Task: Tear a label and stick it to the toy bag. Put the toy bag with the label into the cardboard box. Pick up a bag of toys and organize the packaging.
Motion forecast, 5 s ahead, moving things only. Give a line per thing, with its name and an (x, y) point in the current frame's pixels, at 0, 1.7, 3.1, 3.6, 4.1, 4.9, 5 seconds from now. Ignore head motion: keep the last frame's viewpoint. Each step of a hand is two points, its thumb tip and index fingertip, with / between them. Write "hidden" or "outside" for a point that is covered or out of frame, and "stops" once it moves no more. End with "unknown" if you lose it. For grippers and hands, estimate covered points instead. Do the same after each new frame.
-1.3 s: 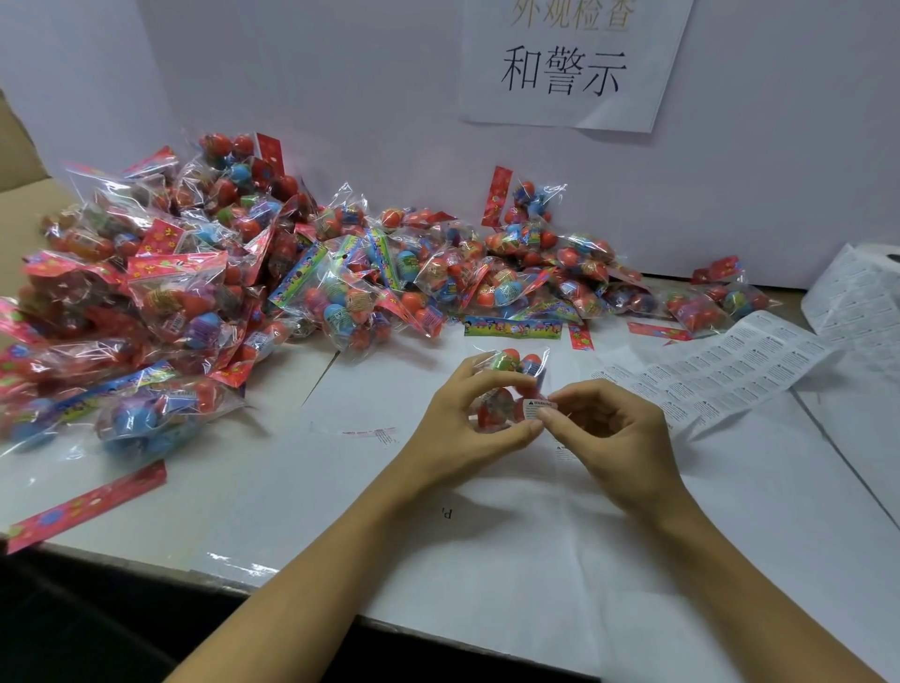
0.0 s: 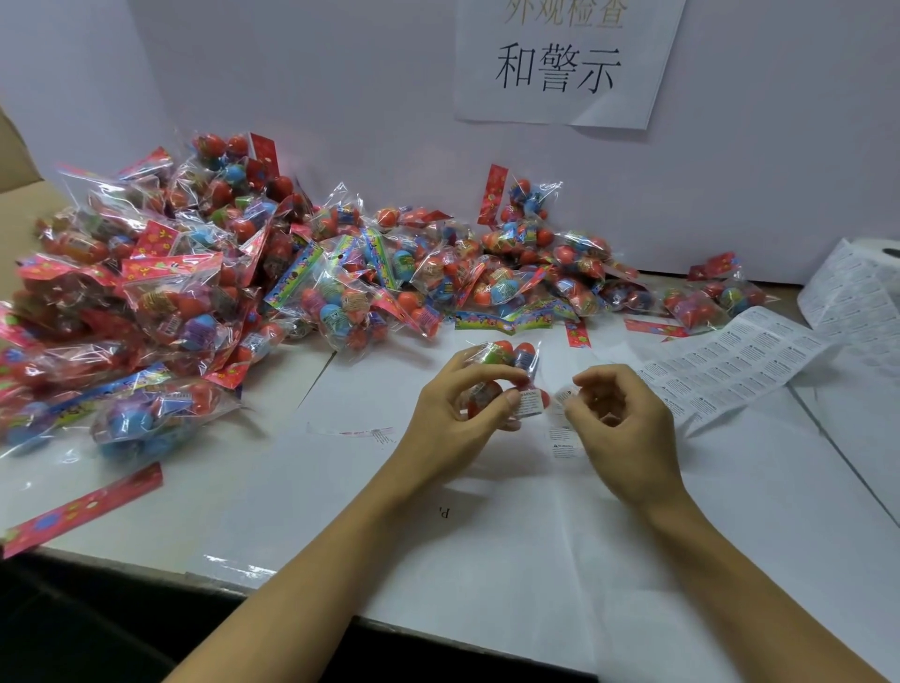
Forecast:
clear toy egg bag with blue-green header: (496, 375) (614, 327) hidden hidden hidden hidden hidden
clear toy egg bag with blue-green header: (335, 304) (335, 304) (335, 304) (335, 304) (335, 304) (426, 267) (488, 290)
left hand: (517, 393)/(530, 376) (570, 496)/(583, 447) unknown
right hand: (565, 396)/(572, 385) (616, 369)/(631, 361) outside (495, 388)/(489, 393) (499, 405)/(493, 408) (507, 385)/(501, 387) (527, 354)/(521, 356)

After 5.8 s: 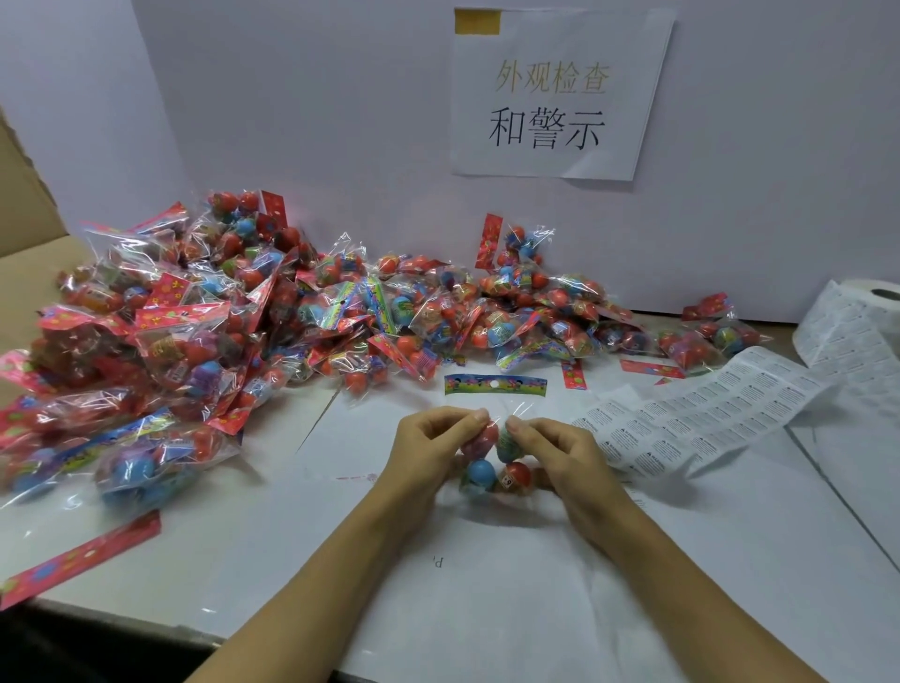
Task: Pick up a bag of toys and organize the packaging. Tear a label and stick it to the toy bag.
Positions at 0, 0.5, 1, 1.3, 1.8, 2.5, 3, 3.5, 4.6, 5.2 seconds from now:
clear toy egg bag with blue-green header: (495, 446) (500, 456) (504, 458) (508, 447) (491, 422) (503, 429) (495, 450) (496, 458) (430, 427) (430, 427)
long white strip of labels: (696, 417) (696, 417) (696, 417) (696, 417) (696, 417) (696, 417) (696, 417) (696, 417) (696, 417) (662, 411)
left hand: (487, 413)/(495, 423) (492, 419)/(499, 438) (495, 416)/(502, 439) (499, 422)/(504, 433) (488, 421)/(480, 411) (484, 411)/(470, 407) (492, 428)/(490, 436) (493, 428)/(487, 442) (586, 590)/(595, 544) (563, 537)/(535, 523)
right hand: (505, 416)/(495, 438) (507, 428)/(501, 443) (509, 429)/(504, 442) (516, 417)/(508, 436) (510, 416)/(522, 398) (505, 440)/(504, 417) (510, 423)/(499, 430) (511, 427)/(501, 435) (653, 355)/(587, 361) (585, 474)/(547, 466)

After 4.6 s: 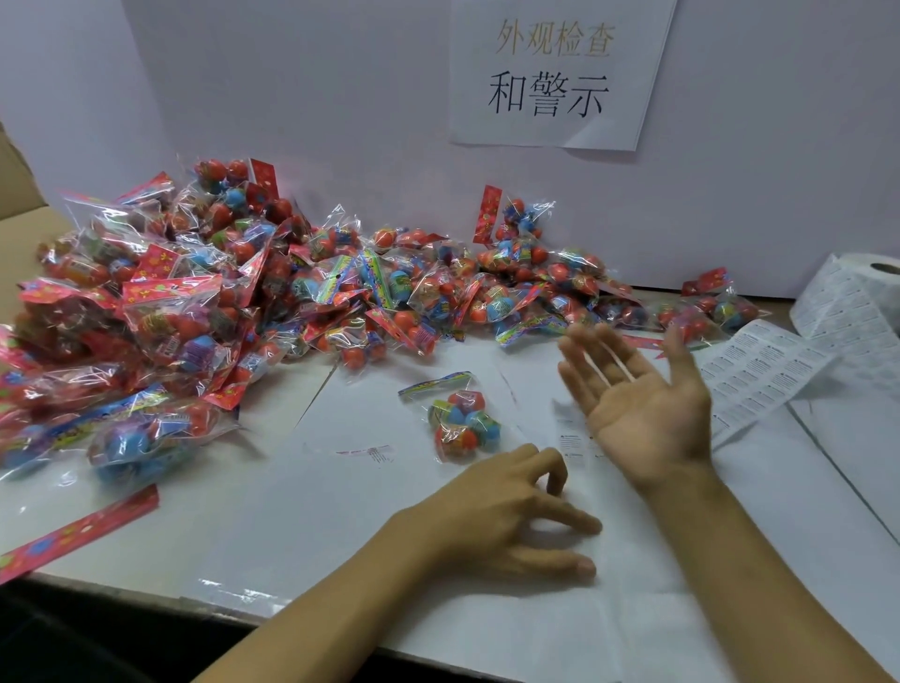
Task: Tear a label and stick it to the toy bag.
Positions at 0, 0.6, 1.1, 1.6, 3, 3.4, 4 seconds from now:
long white strip of labels: (731, 383) (662, 383) (645, 385) (636, 372) (649, 375) (645, 373) (691, 393)
small white label: hidden hidden hidden hidden (545, 461) (605, 406) (540, 431)
left hand: (589, 558)/(597, 513) (564, 508)/(537, 494) (550, 494)/(538, 451) (528, 457)/(515, 423) (540, 464)/(525, 400) (536, 463)/(504, 370) (543, 427)/(544, 447)
right hand: (658, 325)/(590, 332) (586, 446)/(548, 439) (557, 467)/(560, 450) (550, 450)/(552, 422) (550, 464)/(550, 471) (608, 403)/(602, 409) (540, 445)/(544, 432)

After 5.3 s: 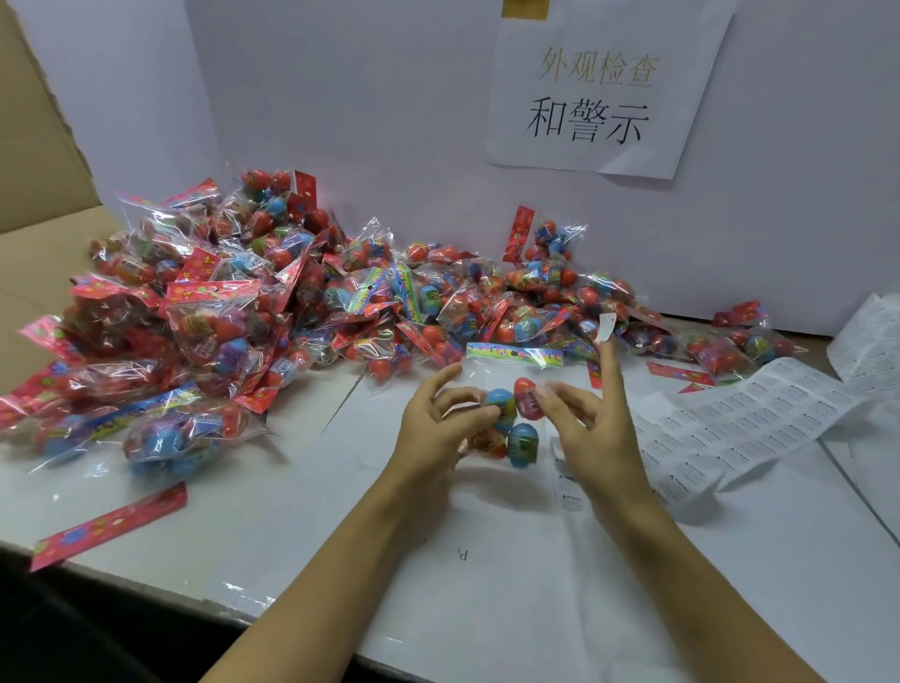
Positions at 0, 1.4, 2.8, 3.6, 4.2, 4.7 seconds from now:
clear toy egg bag with blue-green header: (509, 410) (513, 402) (505, 392) (507, 392) (507, 398) (536, 413)
small white label: (606, 327) (606, 365) (529, 421) (524, 425) (523, 419) (549, 456)
left hand: (498, 413)/(469, 365) (531, 440)/(484, 356) (526, 419)/(524, 382) (520, 410)/(522, 383) (523, 417)/(522, 382) (537, 443)/(522, 348)
right hand: (535, 384)/(600, 329) (611, 376)/(614, 369) (542, 420)/(546, 429) (540, 411)/(541, 418) (536, 419)/(537, 415) (546, 410)/(553, 388)

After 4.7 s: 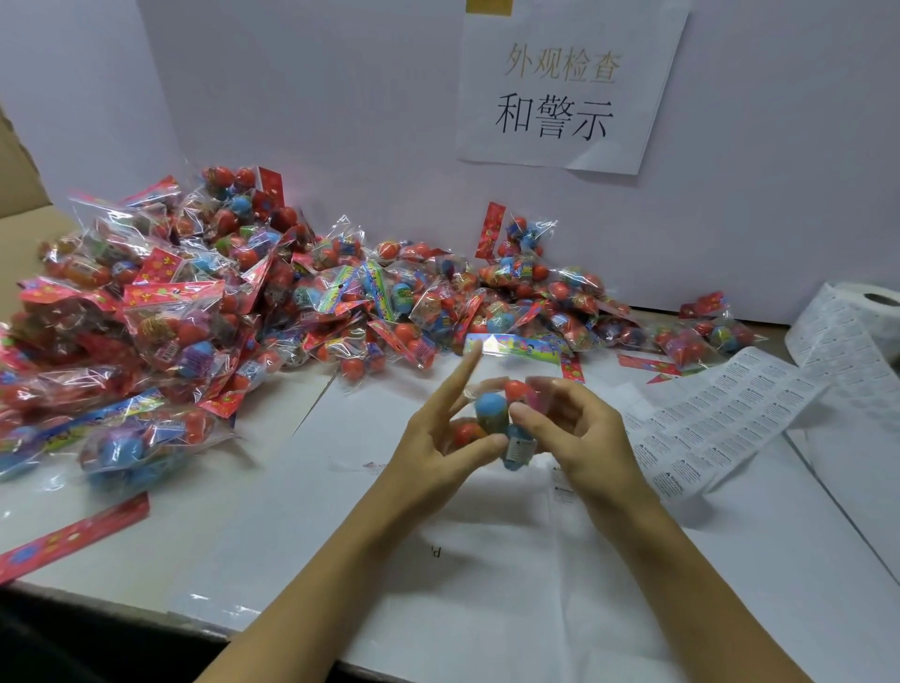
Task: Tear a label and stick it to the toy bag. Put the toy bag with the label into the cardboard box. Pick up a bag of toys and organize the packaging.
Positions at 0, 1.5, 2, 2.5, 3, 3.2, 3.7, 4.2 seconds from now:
clear toy egg bag with red header: (405, 341) (405, 341) (405, 341) (405, 341) (405, 341) (408, 340) (462, 372) (491, 418)

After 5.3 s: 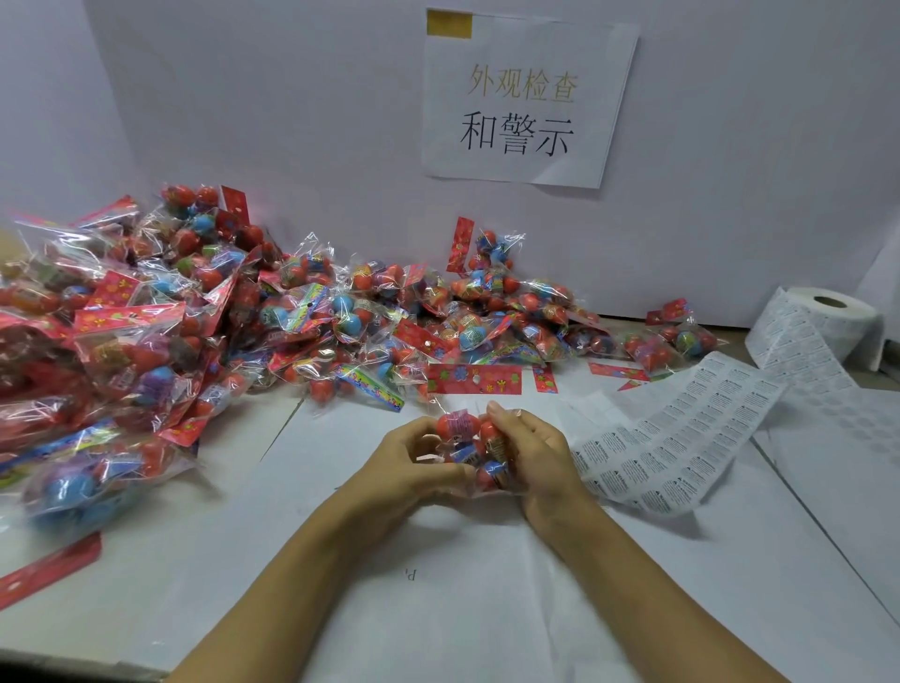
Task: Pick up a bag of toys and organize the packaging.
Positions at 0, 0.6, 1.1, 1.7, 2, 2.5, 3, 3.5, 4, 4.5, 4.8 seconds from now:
clear toy egg bag with red header: (470, 434) (454, 435) (459, 441) (464, 444) (462, 427) (450, 414) (460, 409) (460, 414) (462, 417) (461, 417) (465, 408)
left hand: (474, 479)/(473, 434) (464, 456)/(454, 424) (452, 418)/(455, 432) (451, 412)/(454, 421) (453, 418)/(459, 426) (436, 406)/(443, 414) (433, 389)/(460, 410) (447, 409)/(449, 413) (441, 407)/(450, 417) (445, 410)/(448, 418) (477, 445)/(462, 401)
right hand: (482, 407)/(477, 426) (462, 418)/(456, 429) (470, 415)/(462, 437) (477, 415)/(469, 435) (490, 403)/(479, 409) (480, 424)/(493, 413) (457, 431)/(470, 401) (480, 412)/(469, 406) (486, 409)/(472, 412) (487, 409)/(472, 412) (492, 396)/(475, 402)

